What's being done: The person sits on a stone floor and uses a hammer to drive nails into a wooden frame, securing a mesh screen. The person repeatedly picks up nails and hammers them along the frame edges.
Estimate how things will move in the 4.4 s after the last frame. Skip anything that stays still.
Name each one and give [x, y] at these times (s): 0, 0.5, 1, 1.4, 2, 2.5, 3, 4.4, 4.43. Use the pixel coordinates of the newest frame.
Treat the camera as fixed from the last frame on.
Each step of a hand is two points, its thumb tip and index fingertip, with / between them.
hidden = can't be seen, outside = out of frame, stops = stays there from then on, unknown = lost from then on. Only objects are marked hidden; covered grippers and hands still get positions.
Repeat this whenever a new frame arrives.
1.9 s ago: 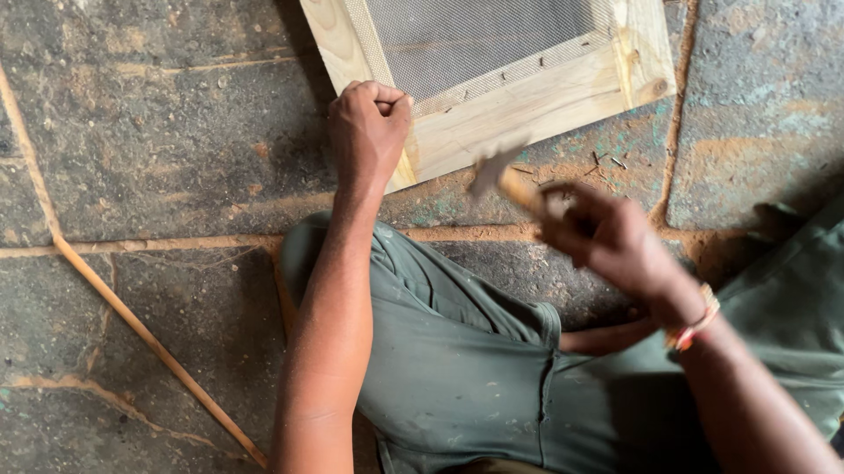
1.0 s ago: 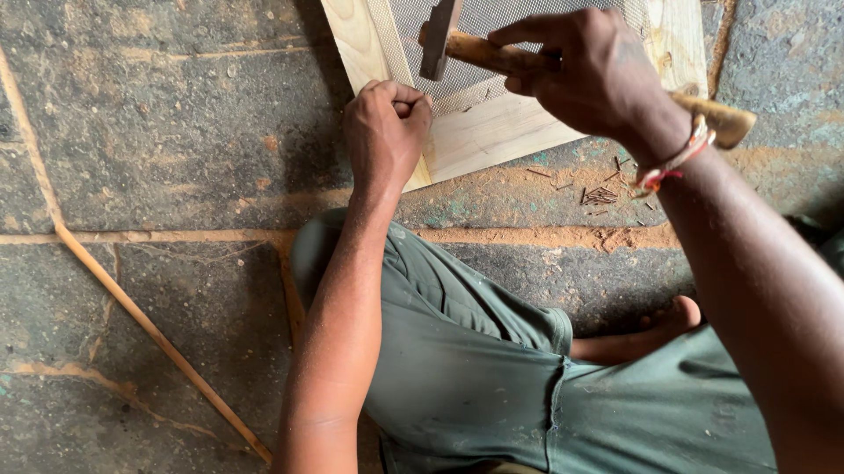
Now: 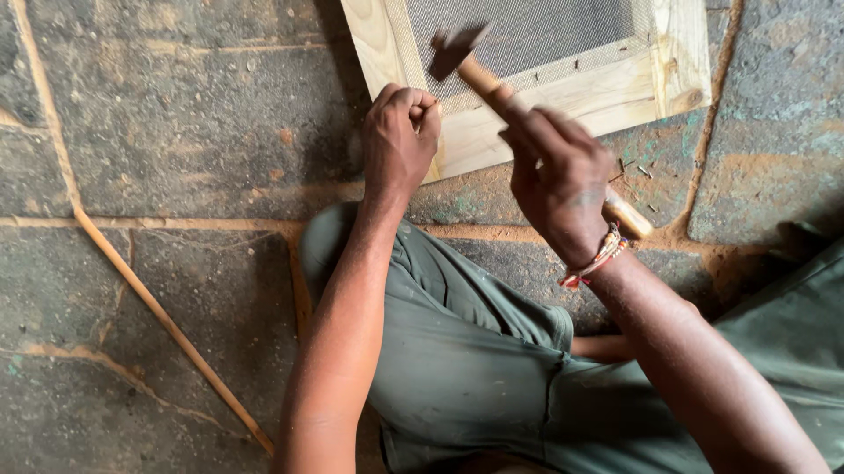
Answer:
wooden-handled hammer: [530, 128] [537, 197] [475, 157] [468, 121] [467, 154] [477, 154] [465, 158] hidden hidden
wooden frame with mesh screen: [527, 46] [537, 37] [534, 37] [551, 29] [545, 28] [548, 31] [554, 27] outside outside
left hand: [431, 108]/[426, 109] [388, 10]/outside [387, 14]/outside [391, 16]/outside [386, 14]/outside [389, 15]/outside [390, 12]/outside [446, 15]/[354, 3] [451, 19]/[359, 7]
right hand: [506, 132]/[505, 109] [535, 204]/[542, 161] [505, 171]/[510, 124] [507, 160]/[516, 113] [508, 163]/[514, 110] [516, 159]/[517, 108] [507, 176]/[494, 139] [605, 249]/[624, 229] [613, 245]/[634, 232]

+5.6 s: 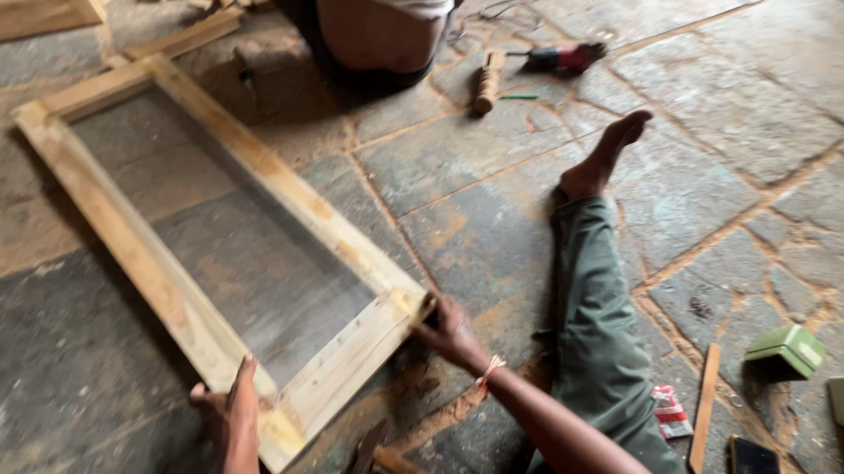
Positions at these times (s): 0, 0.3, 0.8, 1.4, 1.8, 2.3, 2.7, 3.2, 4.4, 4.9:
wooden frame with mesh screen: [218, 230] [227, 229] [226, 237] [217, 228] [224, 222] [262, 226] [332, 267] [338, 286] [226, 343] [226, 343]
left hand: [252, 360]/[202, 391] [231, 357]/[203, 387] [195, 361]/[214, 353] [198, 358]/[211, 351] [212, 350]/[224, 358] [287, 343]/[308, 352] [192, 327]/[215, 323] [253, 331]/[252, 324] [320, 363]/[329, 367] [421, 386]/[421, 391]
right hand: [415, 329]/[430, 294] [418, 324]/[427, 303] [437, 290]/[435, 283] [435, 285]/[436, 294] [433, 330]/[427, 352] [400, 388]/[394, 384] [473, 425]/[464, 421] [579, 424]/[565, 422] [638, 385]/[620, 390] [628, 398]/[618, 394]

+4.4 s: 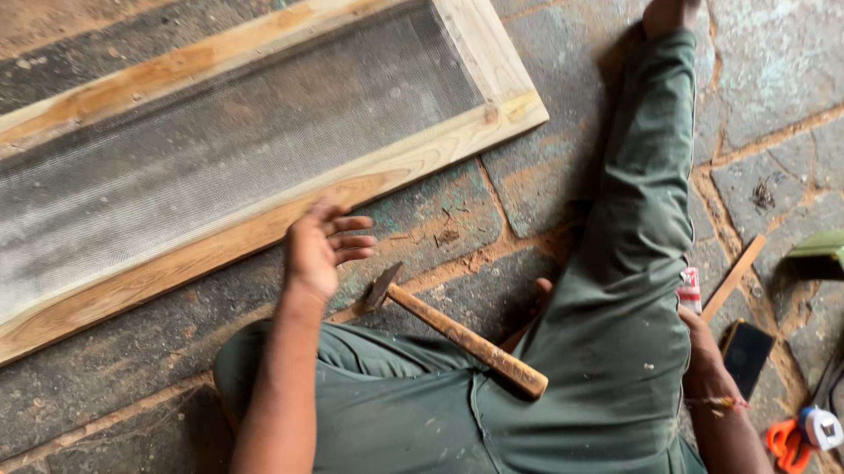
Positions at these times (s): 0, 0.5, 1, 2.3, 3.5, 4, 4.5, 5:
wooden-handled hammer: [455, 333] [455, 333] [455, 333] [455, 333] [426, 307] [444, 260] [412, 157] [406, 159]
wooden frame with mesh screen: [231, 158] [231, 158] [231, 158] [186, 168] [183, 189] stops
small nail: hidden hidden hidden [394, 178] [354, 203] stops
left hand: [331, 201]/[341, 207] [437, 246]/[436, 250] [439, 250]/[437, 252] [390, 179]/[390, 172] [352, 199]/[346, 201] [352, 197]/[348, 205] [357, 199]/[352, 211] [353, 205]/[349, 213]
right hand: [673, 293]/[649, 293] [654, 302]/[643, 296] [656, 328]/[642, 318] [451, 232]/[453, 206] [425, 345]/[417, 318] [454, 302]/[448, 289] [414, 169]/[393, 160] [413, 173]/[397, 160]

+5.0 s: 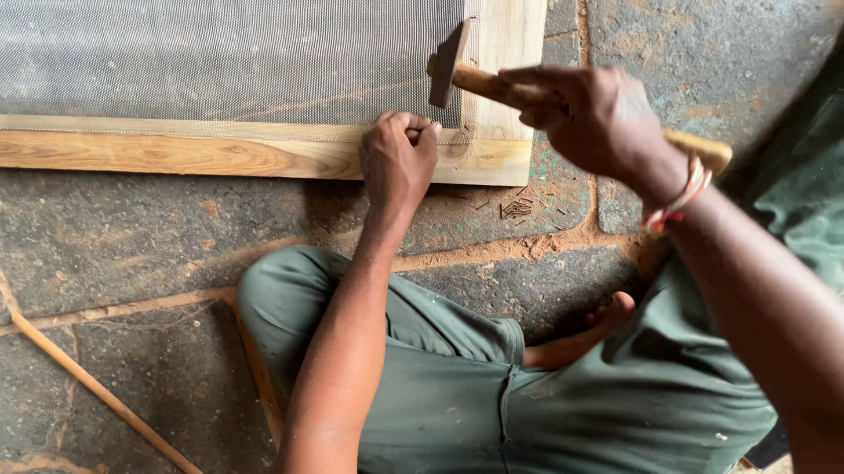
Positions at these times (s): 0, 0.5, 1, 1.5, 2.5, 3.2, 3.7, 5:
wooden-handled hammer: [554, 105] [533, 146] [529, 158] [516, 123] [514, 162] [521, 167] [524, 168] [557, 334]
wooden frame with mesh screen: [251, 68] [251, 68] [251, 68] [245, 71] [246, 81] [251, 80] [249, 73] [224, 47]
left hand: [432, 127]/[424, 135] [425, 128]/[420, 134] [424, 128]/[422, 132] [366, 89]/[346, 75] [363, 86]/[344, 73] [365, 82]/[348, 69] [364, 83]/[347, 73] [351, 121]/[317, 103]
right hand: [524, 107]/[507, 83] [508, 144]/[494, 115] [511, 154]/[498, 130] [507, 143]/[497, 118] [503, 155]/[501, 129] [512, 159]/[493, 135] [519, 172]/[487, 143] [569, 129]/[572, 87]

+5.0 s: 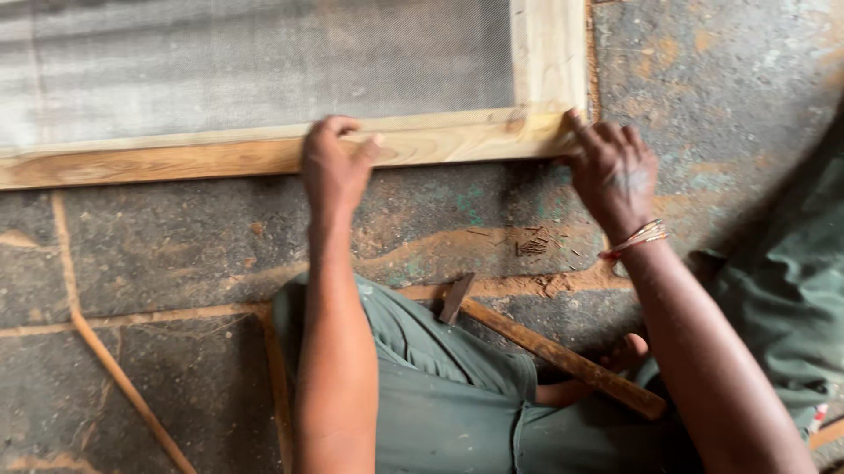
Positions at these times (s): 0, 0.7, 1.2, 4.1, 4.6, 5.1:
wooden frame with mesh screen: [283, 72] [277, 64] [294, 51] [448, 133] [413, 139] [462, 169]
left hand: [379, 136]/[352, 121] [414, 148]/[378, 128] [419, 148]/[386, 122] [298, 293]/[240, 254] [256, 295]/[204, 261] [566, 260]/[569, 259]
right hand: [571, 151]/[572, 114] [579, 134]/[589, 101] [562, 121]/[599, 118] [644, 169]/[669, 164] [773, 188]/[807, 179] [776, 196]/[809, 183]

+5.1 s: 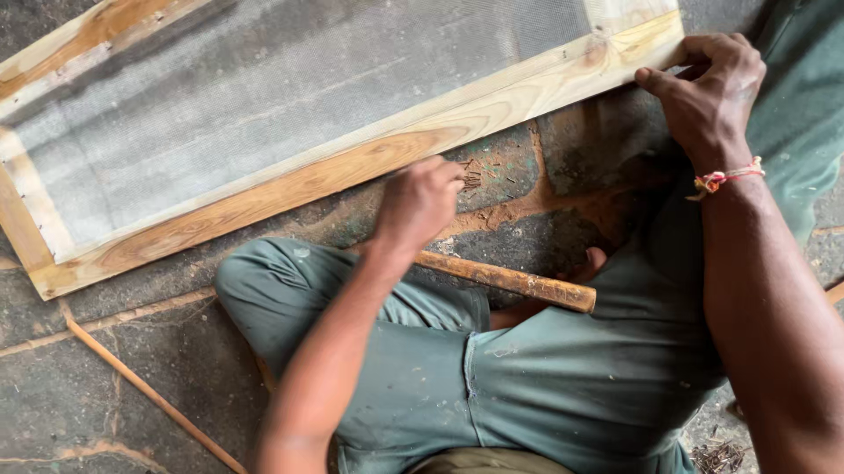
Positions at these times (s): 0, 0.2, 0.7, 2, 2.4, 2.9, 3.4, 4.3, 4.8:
left hand: [445, 178]/[451, 177] [456, 180]/[458, 170] [464, 176]/[464, 175] [477, 78]/[474, 79] [484, 80]/[475, 85] [485, 81]/[473, 93] [486, 85]/[477, 95] stops
right hand: [647, 77]/[677, 57] [649, 82]/[672, 72] [650, 71]/[662, 68] [571, 86]/[584, 52] [521, 97]/[519, 72] [515, 107]/[521, 80] [515, 112]/[513, 91] [512, 118]/[503, 106] [509, 119]/[506, 111]

